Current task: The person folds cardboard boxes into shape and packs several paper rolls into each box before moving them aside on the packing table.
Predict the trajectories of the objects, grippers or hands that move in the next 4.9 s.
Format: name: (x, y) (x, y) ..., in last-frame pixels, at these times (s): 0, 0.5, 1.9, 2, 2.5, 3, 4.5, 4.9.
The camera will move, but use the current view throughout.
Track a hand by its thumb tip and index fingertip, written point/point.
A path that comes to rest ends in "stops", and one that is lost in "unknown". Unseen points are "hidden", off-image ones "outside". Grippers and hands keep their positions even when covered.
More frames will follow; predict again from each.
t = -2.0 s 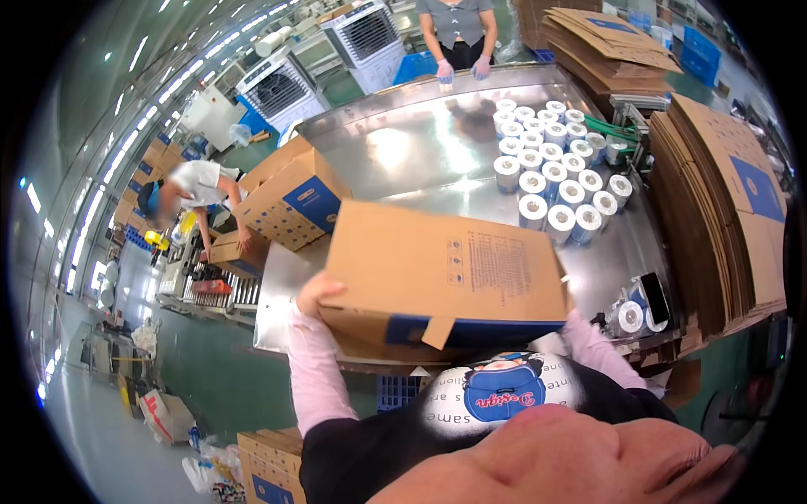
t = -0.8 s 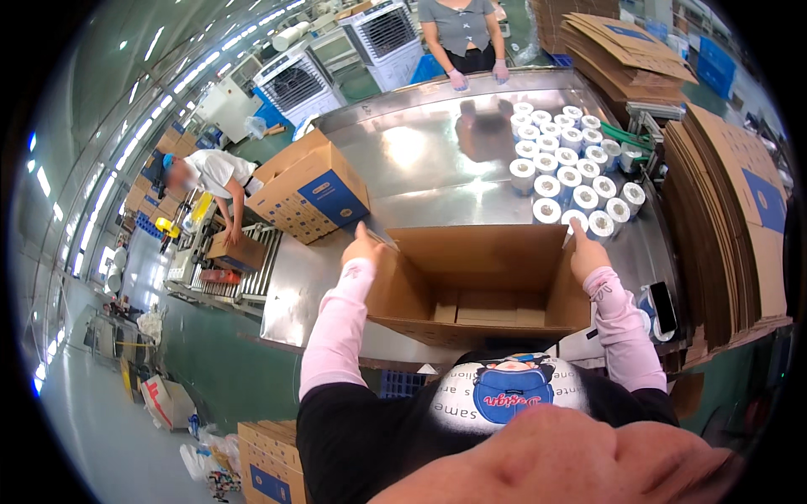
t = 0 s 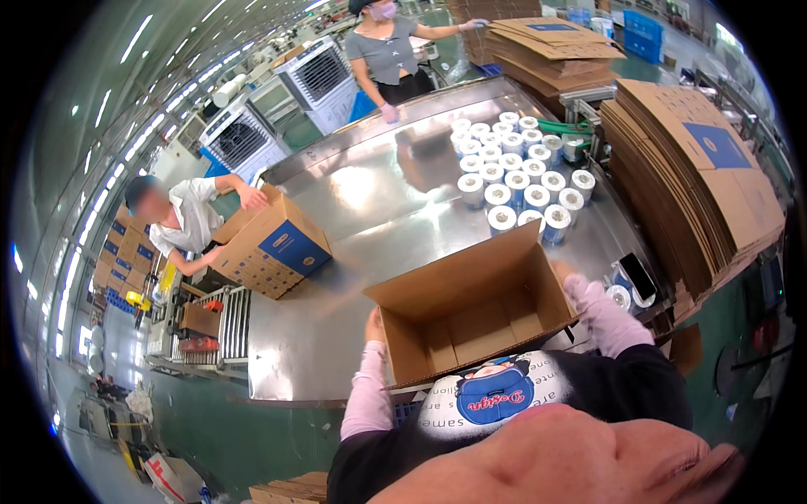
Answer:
left hand: (383, 310)/(387, 304) (399, 265)/(396, 277) (437, 295)/(429, 280) (437, 295)/(430, 280) (434, 296)/(427, 281) (436, 295)/(429, 279) (437, 293)/(429, 278) (443, 289)/(431, 277)
right hand: (551, 266)/(547, 254) (512, 221)/(525, 216) (509, 270)/(505, 252) (509, 269)/(506, 252) (507, 269)/(502, 252) (508, 268)/(504, 250) (509, 269)/(505, 251) (510, 274)/(511, 258)

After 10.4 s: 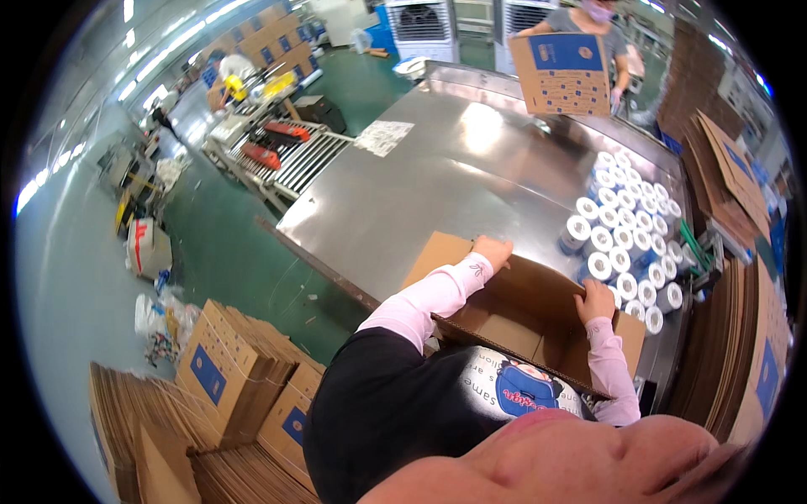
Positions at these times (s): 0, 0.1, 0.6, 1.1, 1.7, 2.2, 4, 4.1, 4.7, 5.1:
pair of wrapped paper rolls: hidden hidden hidden hidden hidden hidden (593, 224) (584, 213) (537, 330) (532, 336)
pair of wrapped paper rolls: hidden hidden hidden hidden hidden hidden (610, 281) (620, 273) (564, 342) (567, 340)
pair of wrapped paper rolls: hidden hidden hidden hidden hidden hidden hidden hidden (649, 325) (634, 333)
left hand: (508, 267)/(501, 252) (509, 266)/(503, 252) (506, 263)/(508, 247) (505, 251)/(495, 247) (505, 253)/(506, 238) (504, 257)/(504, 245) (582, 215)/(581, 211) (582, 218)/(585, 210) (533, 341)/(540, 333) (602, 279)/(608, 276)
right hand: (577, 296)/(585, 285) (578, 295)/(586, 284) (580, 296)/(588, 282) (578, 293)/(586, 282) (577, 295)/(586, 282) (577, 296)/(585, 283) (635, 278)/(633, 278) (641, 275)/(637, 273) (569, 350)/(566, 342) (631, 342)/(633, 322)

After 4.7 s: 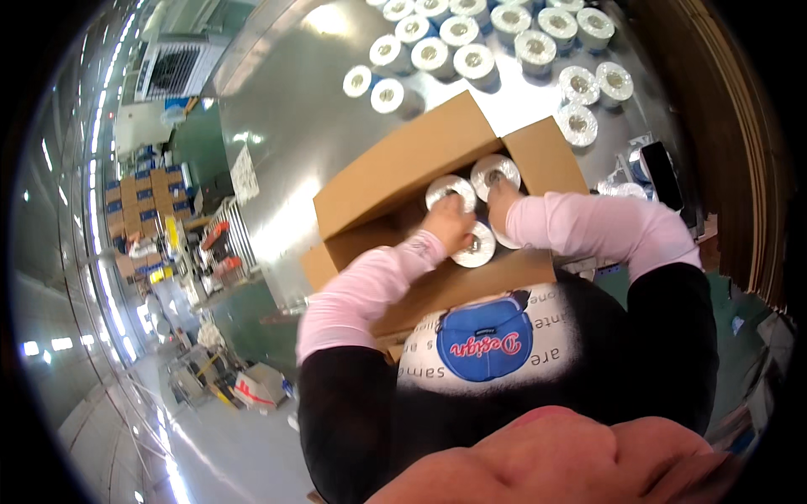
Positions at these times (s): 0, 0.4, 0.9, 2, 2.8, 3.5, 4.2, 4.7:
pair of wrapped paper rolls: (454, 62) (454, 62) (450, 75) (378, 255) (407, 242) (411, 241) stops
pair of wrapped paper rolls: (577, 106) (579, 106) (570, 109) (426, 229) (436, 231) stops
left hand: (467, 235)/(466, 222) (453, 133)/(460, 117) (473, 79)/(453, 70) (390, 270)/(390, 250) (437, 237)/(421, 216) (433, 235)/(421, 217) (440, 230)/(429, 217) (439, 235)/(429, 220)
right hand: (495, 231)/(488, 222) (586, 118)/(568, 93) (563, 122)/(562, 105) (434, 245)/(419, 235) (417, 206)/(392, 195) (419, 208)/(402, 198) stops

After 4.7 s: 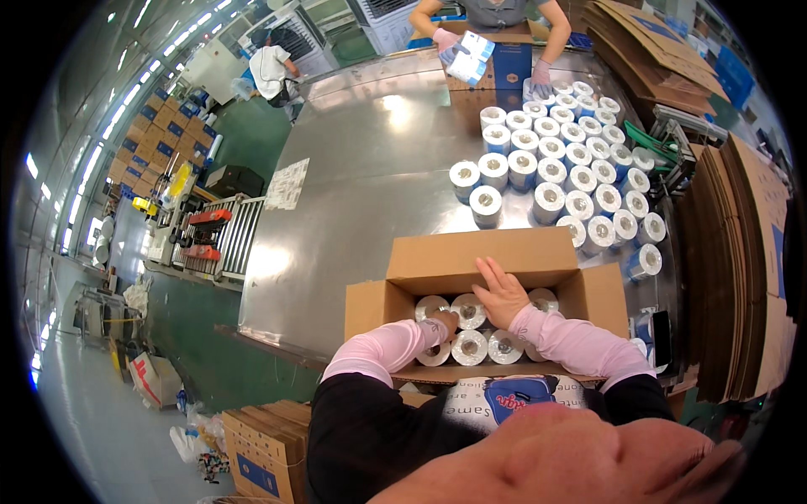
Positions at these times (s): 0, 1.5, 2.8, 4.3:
pair of wrapped paper rolls: (559, 218) (559, 218) (532, 234) (506, 323)
pair of wrapped paper rolls: hidden hidden (581, 282) (544, 319)
left hand: (455, 338)/(450, 322) (459, 347)/(461, 327) (535, 243)/(533, 230) (494, 204)/(473, 194)
right hand: (488, 301)/(480, 289) (494, 302)/(484, 290) (578, 284)/(580, 272) (586, 220)/(574, 203)

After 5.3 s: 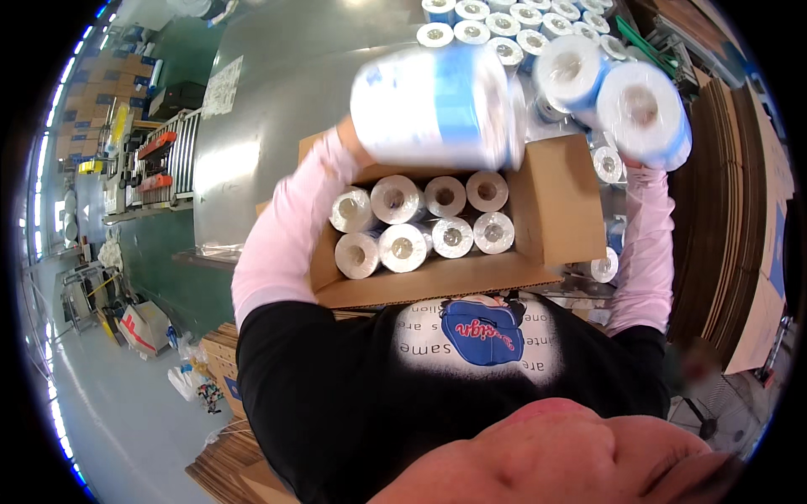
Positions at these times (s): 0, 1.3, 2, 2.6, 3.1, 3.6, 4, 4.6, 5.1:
pair of wrapped paper rolls: hidden (541, 99) (366, 212) (390, 211) hidden hidden hidden hidden hidden
pair of wrapped paper rolls: hidden (592, 171) (519, 163) (466, 181) (466, 181) (466, 181) hidden hidden hidden
pair of wrapped paper rolls: hidden (479, 53) (479, 53) (479, 53) (474, 59) (468, 72) (458, 160) (433, 243) (433, 243)
pair of wrapped paper rolls: hidden hidden hidden (582, 97) (577, 112) (585, 107) (597, 99) (526, 230) hidden
left hand: (436, 116)/(454, 99) (546, 112)/(549, 98) (336, 206)/(348, 176) (414, 87)/(417, 71) (486, 69)/(475, 50) (476, 68)/(460, 58) (417, 162)/(434, 124) (319, 204)/(308, 169) (377, 275)/(366, 227)
right hand: (597, 128)/(586, 110) (591, 169)/(588, 154) (522, 148)/(495, 132) (517, 144)/(511, 119) (581, 118)/(572, 108) (551, 179)/(555, 167) (593, 138)/(588, 107) (564, 239)/(560, 220) (478, 170)/(489, 175)

